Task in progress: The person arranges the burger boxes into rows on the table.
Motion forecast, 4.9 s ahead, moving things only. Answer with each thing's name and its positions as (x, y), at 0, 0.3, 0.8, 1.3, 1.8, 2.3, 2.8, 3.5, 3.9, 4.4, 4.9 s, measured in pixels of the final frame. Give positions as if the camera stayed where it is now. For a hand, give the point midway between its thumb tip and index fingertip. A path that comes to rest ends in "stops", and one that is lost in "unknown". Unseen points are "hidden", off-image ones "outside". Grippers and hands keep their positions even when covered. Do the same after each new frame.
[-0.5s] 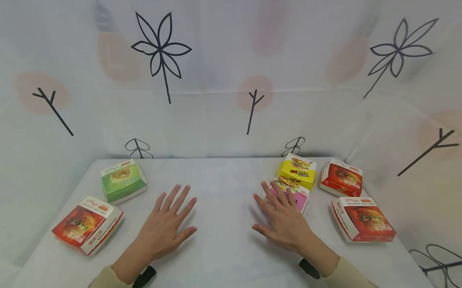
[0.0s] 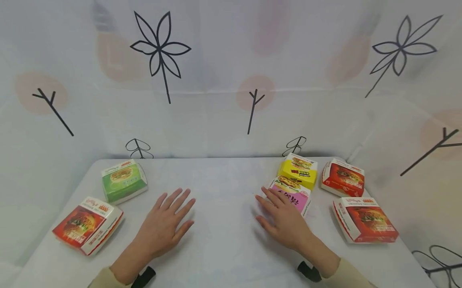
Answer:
green burger box: (124, 181) (124, 181) (124, 181) (124, 181) (124, 181) (125, 180) (131, 180) (155, 180) (169, 182) (181, 181) (187, 182)
left hand: (200, 212) (193, 209) (169, 197) (130, 183) (120, 173) (123, 177) (128, 178) (156, 177) (169, 179) (182, 178) (188, 178)
right hand: (262, 209) (262, 207) (253, 208) (245, 204) (240, 199) (235, 194) (232, 190) (231, 186) (225, 184) (213, 174) (203, 167)

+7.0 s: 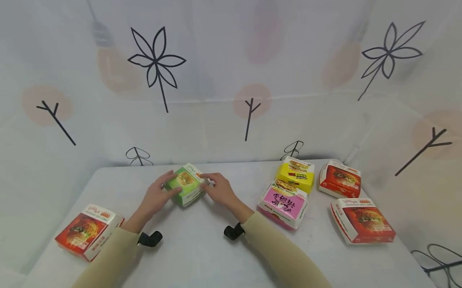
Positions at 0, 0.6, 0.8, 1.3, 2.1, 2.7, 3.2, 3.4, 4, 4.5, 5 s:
left hand: (185, 182) (186, 183) (186, 184) (187, 187) (182, 192) (178, 187) (177, 190) (180, 190) (185, 189) stops
right hand: (207, 180) (204, 173) (201, 173) (201, 176) (203, 177) (203, 180) (203, 181) (204, 183) (206, 188) (207, 190) (204, 188)

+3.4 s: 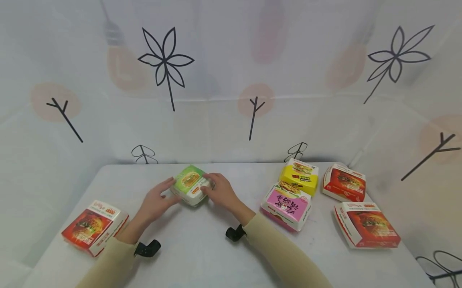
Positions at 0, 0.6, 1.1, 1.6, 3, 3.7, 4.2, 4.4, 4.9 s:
green burger box: (191, 185) (193, 184) (194, 183) (194, 181) (195, 175) stops
left hand: (184, 189) (189, 188) (189, 187) (188, 186) (190, 178) (187, 177) (168, 187) (144, 191) (89, 204)

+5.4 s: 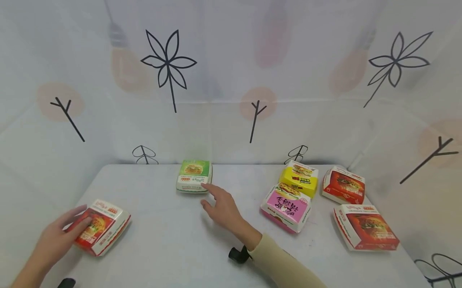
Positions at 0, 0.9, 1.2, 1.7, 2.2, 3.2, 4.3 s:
red burger box: (98, 227) (141, 229) (160, 226) (178, 222) (187, 221) stops
left hand: (93, 212) (141, 211) (161, 209) (181, 207) unknown
right hand: (207, 194) (205, 196) (203, 199) (198, 202) (198, 204) (202, 205) (202, 204)

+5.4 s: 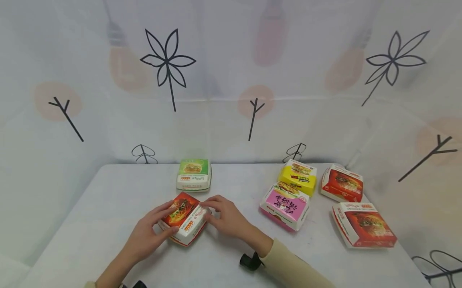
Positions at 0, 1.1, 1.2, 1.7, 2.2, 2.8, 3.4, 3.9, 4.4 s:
red burger box: (185, 218) (190, 219) (191, 219) (191, 217) (189, 213) (192, 209) stops
left hand: (184, 219) (179, 216) (179, 219) (187, 221) (191, 215) (195, 212) stops

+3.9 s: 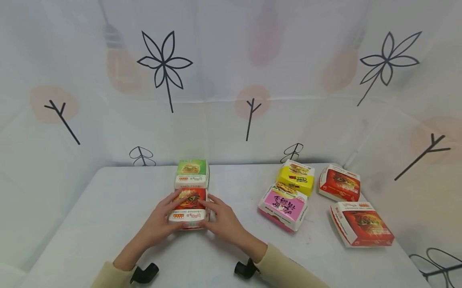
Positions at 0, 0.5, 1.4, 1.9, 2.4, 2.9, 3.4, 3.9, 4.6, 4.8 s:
pink burger box: (283, 206) (283, 206) (283, 206) (283, 206) (283, 206) (282, 206) (279, 207) (271, 206) (252, 194) (247, 189)
right hand: (204, 213) (209, 210) (259, 178) (305, 186) (306, 200) (304, 204) (301, 205) (292, 203) (272, 189) (267, 184)

